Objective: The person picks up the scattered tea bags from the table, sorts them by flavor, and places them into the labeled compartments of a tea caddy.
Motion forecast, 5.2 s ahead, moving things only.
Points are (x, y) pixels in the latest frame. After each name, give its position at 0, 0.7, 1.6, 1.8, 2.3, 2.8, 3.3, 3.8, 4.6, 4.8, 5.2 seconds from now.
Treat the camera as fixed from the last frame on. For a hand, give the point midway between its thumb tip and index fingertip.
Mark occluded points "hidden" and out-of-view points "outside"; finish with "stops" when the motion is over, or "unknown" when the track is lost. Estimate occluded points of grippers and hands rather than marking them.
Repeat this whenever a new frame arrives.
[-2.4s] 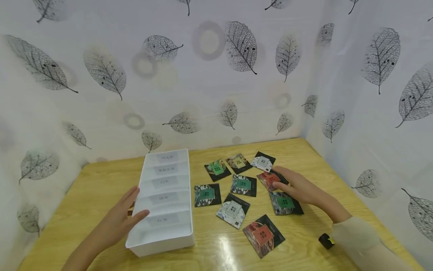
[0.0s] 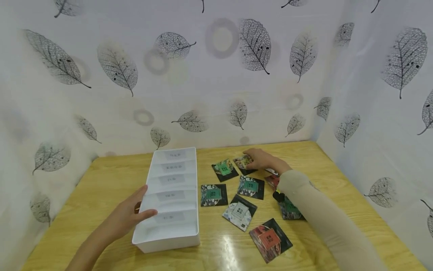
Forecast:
yellow and black tea bag: (244, 165) (245, 164) (247, 163) (249, 162) (254, 159) (247, 159) (230, 158) (212, 150) (184, 142) (182, 146) (178, 156)
right hand: (243, 159) (242, 162) (245, 159) (247, 157) (254, 151) (248, 150) (231, 148) (214, 140) (188, 137) (185, 142) (184, 153)

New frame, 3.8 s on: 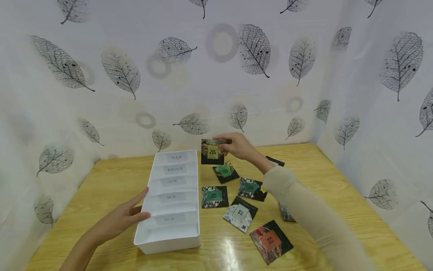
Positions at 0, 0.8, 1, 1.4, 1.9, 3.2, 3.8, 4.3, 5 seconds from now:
yellow and black tea bag: (212, 152) (186, 144) (183, 148) (180, 158) (179, 161) (185, 157) stops
right hand: (215, 143) (189, 139) (186, 144) (185, 155) (188, 163) (203, 151) (223, 154) (226, 163) (226, 169)

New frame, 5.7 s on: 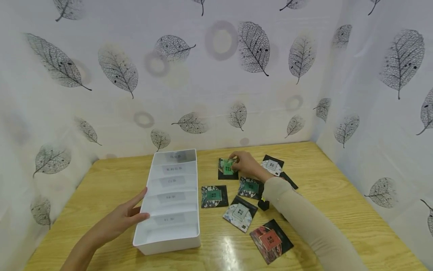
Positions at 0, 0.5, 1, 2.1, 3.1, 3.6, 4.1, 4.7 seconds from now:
light green and black tea bag: (228, 169) (229, 164) (227, 160) (206, 147) (180, 157) (182, 161) stops
right hand: (230, 163) (232, 156) (231, 151) (211, 138) (186, 155) (191, 161) (191, 161) (200, 154)

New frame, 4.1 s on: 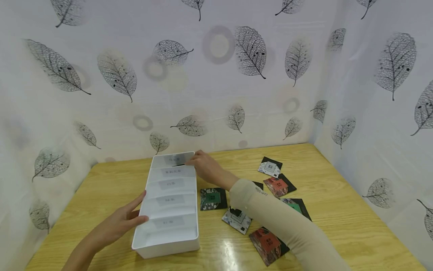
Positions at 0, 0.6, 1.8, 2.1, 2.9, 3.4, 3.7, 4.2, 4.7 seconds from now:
teal and black tea bag: (258, 186) (258, 186) (258, 186) (258, 186) (248, 192) (250, 190) (250, 188) (252, 185) (251, 179)
right hand: (190, 163) (198, 156) (247, 166) (248, 175) (244, 188) (246, 185) (248, 181) (251, 177) (255, 170)

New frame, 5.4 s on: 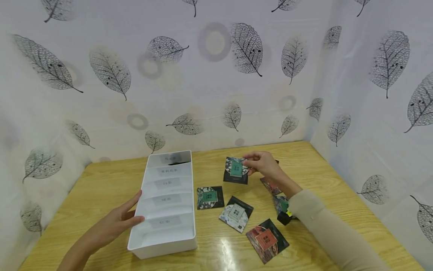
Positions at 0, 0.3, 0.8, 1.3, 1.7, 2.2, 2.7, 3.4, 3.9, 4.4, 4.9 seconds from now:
teal and black tea bag: (236, 170) (233, 170) (220, 167) (188, 155) (174, 164) (176, 174) (179, 172) stops
right hand: (242, 161) (239, 160) (227, 157) (194, 153) (180, 166) (184, 177) (185, 176) (199, 176) (204, 198) (207, 194) (216, 188)

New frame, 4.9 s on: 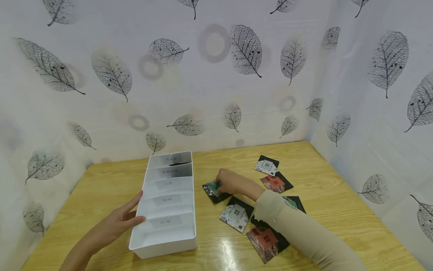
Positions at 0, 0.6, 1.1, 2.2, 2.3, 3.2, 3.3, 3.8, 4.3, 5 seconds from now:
teal and black tea bag: (216, 191) (218, 189) (216, 185) (222, 175) (221, 175) (215, 168) (211, 164) (179, 162) (175, 176) (176, 174)
right hand: (216, 189) (220, 186) (222, 179) (227, 166) (226, 164) (220, 159) (217, 155) (186, 158) (182, 177) (184, 176)

